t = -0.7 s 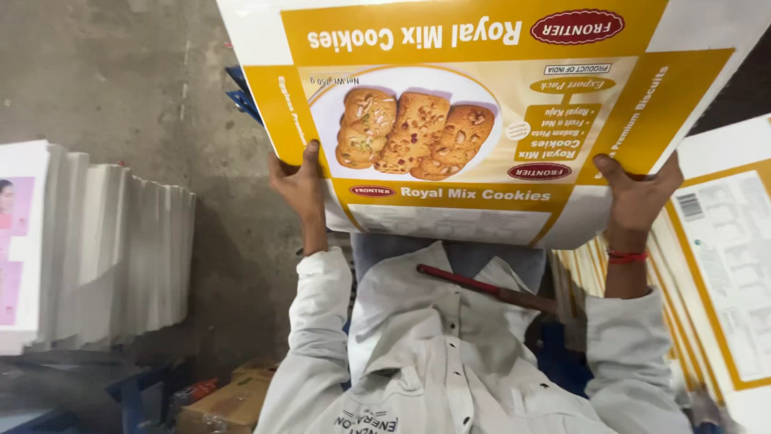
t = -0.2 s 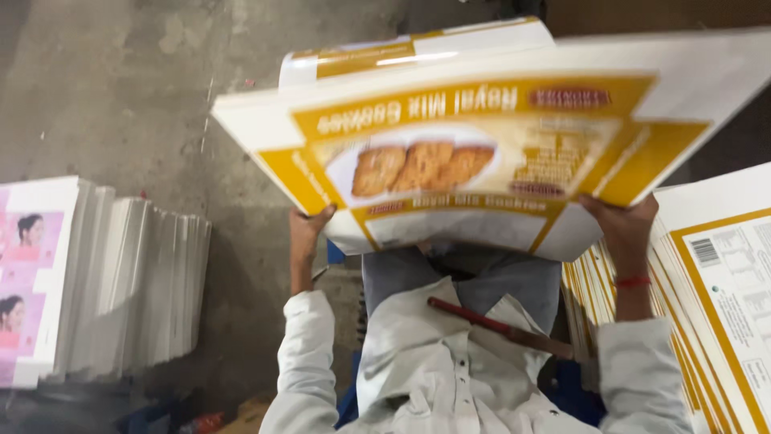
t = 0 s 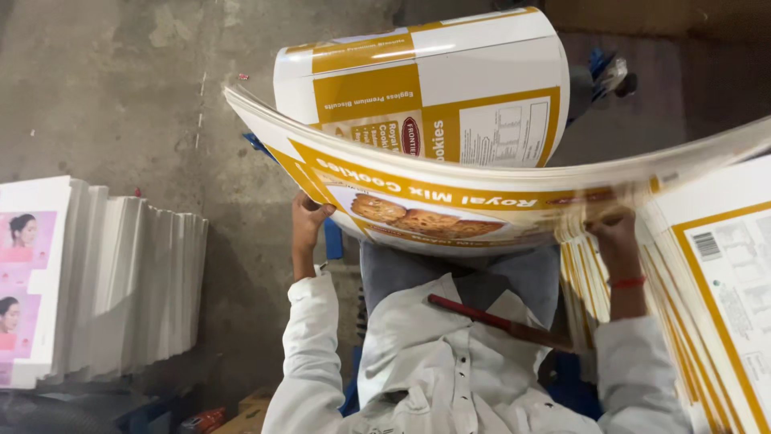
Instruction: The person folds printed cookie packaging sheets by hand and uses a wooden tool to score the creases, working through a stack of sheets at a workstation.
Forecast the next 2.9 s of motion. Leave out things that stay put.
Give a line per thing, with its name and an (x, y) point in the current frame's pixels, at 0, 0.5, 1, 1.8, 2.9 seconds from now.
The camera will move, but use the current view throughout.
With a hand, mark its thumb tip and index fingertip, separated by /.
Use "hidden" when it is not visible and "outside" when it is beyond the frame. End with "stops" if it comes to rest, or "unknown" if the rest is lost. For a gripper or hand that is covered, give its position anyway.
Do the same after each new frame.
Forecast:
bundle of yellow and white cookie packaging sheets: (443, 217) (450, 179) (447, 168) (458, 127) (633, 132)
left hand: (333, 210)/(329, 191) (346, 211)/(314, 181) (337, 202)/(316, 186) (342, 202)/(337, 189) (484, 163)/(465, 118)
right hand: (582, 222)/(591, 221) (563, 222)/(572, 198) (563, 223)/(586, 216) (551, 230)/(566, 212) (680, 319)/(732, 325)

